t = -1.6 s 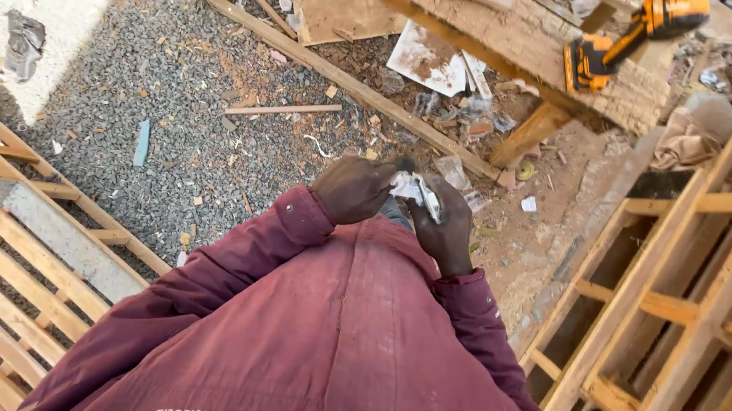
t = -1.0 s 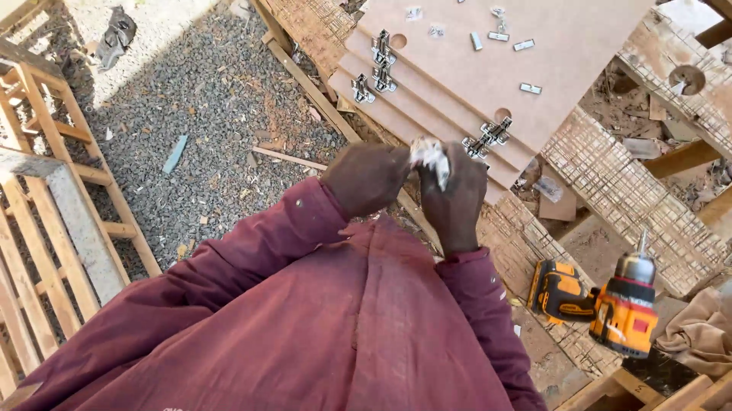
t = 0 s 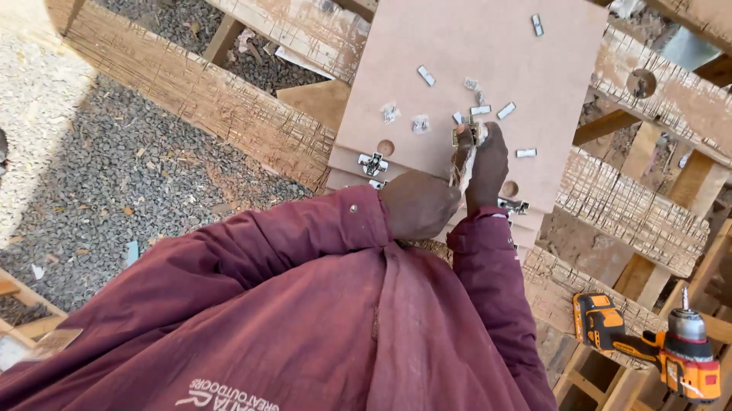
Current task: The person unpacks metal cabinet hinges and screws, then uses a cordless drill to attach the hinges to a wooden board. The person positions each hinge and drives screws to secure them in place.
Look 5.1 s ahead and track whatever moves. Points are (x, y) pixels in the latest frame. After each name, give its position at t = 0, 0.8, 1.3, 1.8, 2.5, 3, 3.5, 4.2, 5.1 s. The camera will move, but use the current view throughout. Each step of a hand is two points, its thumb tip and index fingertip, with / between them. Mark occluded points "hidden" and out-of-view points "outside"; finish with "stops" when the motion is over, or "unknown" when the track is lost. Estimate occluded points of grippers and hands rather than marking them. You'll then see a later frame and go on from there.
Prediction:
clear plastic hinge bag: (465, 158) (488, 147) (487, 137) (487, 144) (479, 134) (470, 105) (459, 73) (444, 73) (444, 73)
second clear plastic hinge bag: hidden hidden (522, 114) (520, 122) (522, 156) (530, 166) (551, 185) (483, 215) (517, 172)
left hand: (457, 205)/(441, 207) (469, 162)/(472, 158) (445, 89)/(443, 78) (443, 100)/(423, 60) (472, 145)/(473, 142) (479, 109)/(464, 101) (462, 63)/(454, 67) (460, 202)/(450, 210) (494, 213)/(476, 214)
right hand: (459, 129)/(480, 131) (498, 102)/(501, 110) (496, 124)/(522, 119) (494, 138)/(522, 134) (534, 123)/(532, 132) (535, 162)/(529, 151) (563, 177)/(552, 171) (483, 211)/(481, 201) (513, 154)/(496, 167)

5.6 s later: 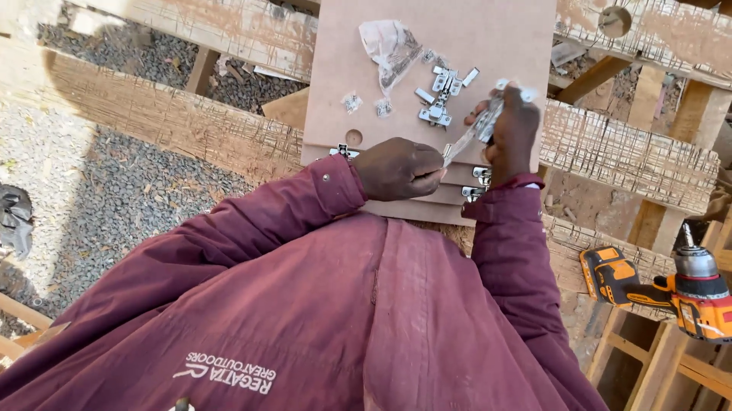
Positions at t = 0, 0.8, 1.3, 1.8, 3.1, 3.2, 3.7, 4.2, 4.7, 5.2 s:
second clear plastic hinge bag: (483, 123) (453, 113) (457, 98) (468, 88) (590, 235) (581, 232) (570, 263) (562, 245) (596, 248) (596, 248)
metal cabinet hinge: hidden hidden hidden (458, 111) (376, 81) (376, 88) (379, 77) (325, 117) (324, 200) (337, 228)
metal cabinet hinge: (344, 199) (344, 199) (344, 199) (344, 199) (344, 199) (344, 199) (344, 199) (344, 199) (345, 199) (360, 202)
left hand: (441, 173)/(422, 176) (414, 103)/(403, 123) (409, 107)/(393, 131) (401, 118)/(400, 102) (389, 91)/(371, 90) (384, 97)/(369, 95) (398, 99)/(368, 78) (334, 126)/(327, 127) (342, 189)/(340, 206) (351, 196)/(345, 210)
right hand: (512, 87)/(491, 97) (477, 109)/(486, 102) (502, 87)/(499, 75) (497, 80)/(493, 70) (620, 253)/(613, 242) (593, 252)/(581, 246) (578, 286)/(571, 269) (538, 242)/(548, 237) (503, 198)/(479, 230) (498, 231)/(475, 233)

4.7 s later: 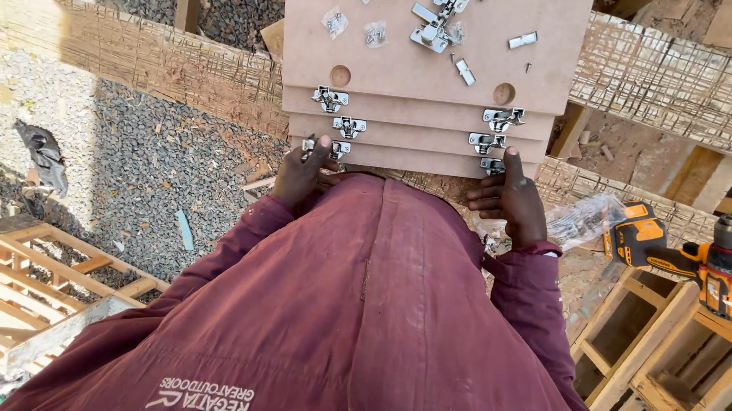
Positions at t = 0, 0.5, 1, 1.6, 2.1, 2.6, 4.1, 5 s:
metal cabinet hinge: (309, 148) (322, 181) (312, 185) (296, 161) (340, 175) (327, 185) (291, 174) hidden
metal cabinet hinge: (332, 148) (337, 153) (336, 158) (333, 184) stops
metal cabinet hinge: (349, 127) (349, 127) (349, 127) (349, 127) (351, 129) (348, 141) (349, 158) (349, 158)
metal cabinet hinge: (331, 99) (331, 99) (331, 99) (331, 99) (331, 99) (331, 99) (331, 120) hidden
metal cabinet hinge: (493, 167) (495, 173) (488, 182) (489, 191) (491, 199) stops
metal cabinet hinge: (486, 142) (486, 142) (486, 142) (486, 142) (486, 147) (483, 161) stops
metal cabinet hinge: (503, 118) (503, 118) (503, 118) (503, 118) (503, 118) (503, 118) (500, 141) (500, 139)
left hand: (327, 136)/(329, 155) (337, 145)/(331, 161) (331, 168)/(342, 171) (318, 146)/(316, 176) (345, 109)/(378, 150) (342, 151)/(363, 166) (332, 131)/(332, 159) (390, 123)/(392, 136)
right hand: (513, 147)/(482, 183) (505, 185)/(479, 185) (473, 211)/(474, 231) (519, 129)/(465, 168) (496, 138)/(474, 160) (476, 189)/(483, 207) (494, 163)/(508, 189) (462, 170)/(465, 197)

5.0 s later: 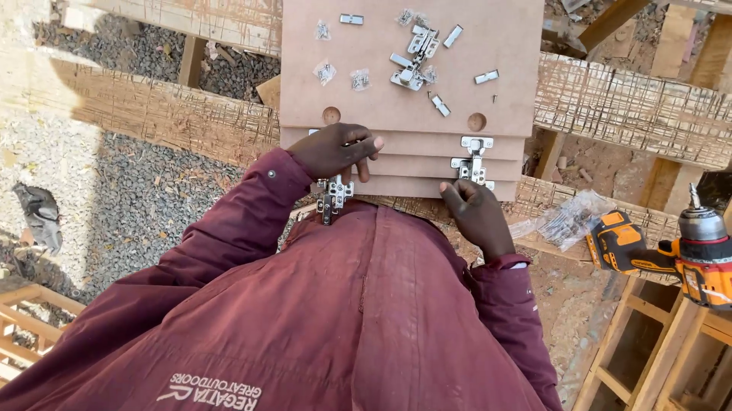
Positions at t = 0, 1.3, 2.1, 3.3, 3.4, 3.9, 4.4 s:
metal cabinet hinge: hidden (456, 312) outside outside outside outside outside
left hand: (373, 148)/(376, 160) (459, 324)/(480, 309) outside outside outside outside outside
right hand: (443, 187)/(448, 212) (481, 379)/(472, 381) outside outside outside outside outside

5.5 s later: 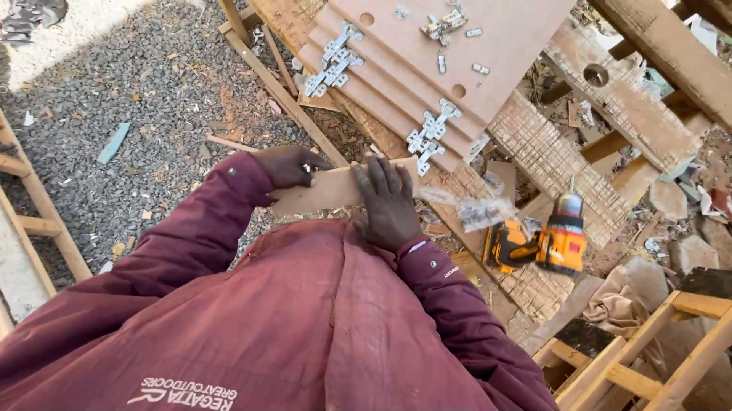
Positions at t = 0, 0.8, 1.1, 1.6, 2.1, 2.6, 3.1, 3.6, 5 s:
short flat wooden strip: (343, 187) (403, 88) (416, 76) (420, 65) stops
metal cabinet hinge: (307, 169) (345, 19) (362, 4) outside (390, 53) (461, 106) (461, 99) (458, 103) (448, 89)
metal cabinet hinge: (446, 24) (446, 24) (446, 24) (446, 24) (446, 24) (446, 24) (446, 24) (446, 24) (449, 8)
left hand: (319, 184)/(336, 168) (352, 26)/(369, 18) (368, 8)/(387, 1) outside (403, 20)/(413, 44) (369, 41)/(374, 28) (350, 28)/outside (370, 36)/outside (438, 22)/(444, 2)
right hand: (357, 221)/(354, 166) (403, 89)/(428, 58) (412, 63)/(439, 34) (417, 48)/(449, 10) (373, 51)/(405, 28) (472, 110)/(474, 105) (457, 100)/(476, 102) (442, 113)/(474, 103) (434, 104)/(470, 91)

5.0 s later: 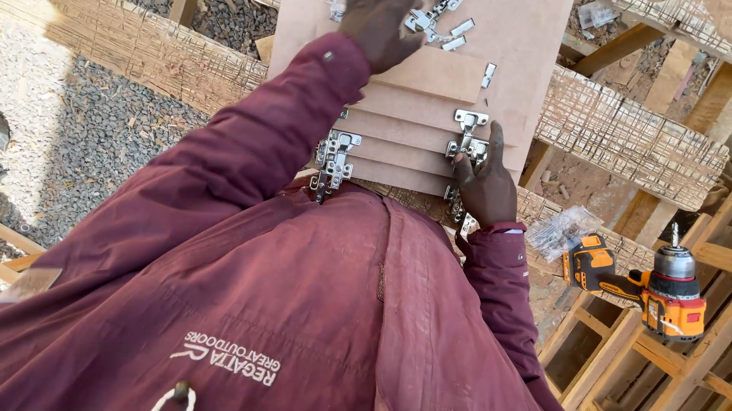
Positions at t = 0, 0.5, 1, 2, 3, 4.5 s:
short flat wooden strip: (414, 69) (414, 69) (414, 69) (414, 69) (414, 69) (382, 69)
metal cabinet hinge: (469, 132) (467, 132) (466, 132) (466, 132) (464, 134) (439, 137)
metal cabinet hinge: (430, 16) (446, 2) (382, 46) (315, 113) (316, 104) (300, 105)
left hand: (422, 40)/(419, 4) (430, 22)/outside (373, 42)/(363, 48) (308, 116)/(321, 90) (315, 85)/(257, 40) (305, 81)/(321, 21)
right hand: (458, 158)/(497, 124) (454, 166)/(481, 135) (387, 102)/(430, 54) (315, 119)/(324, 157) (466, 117)/(512, 125) (461, 126)/(446, 56)

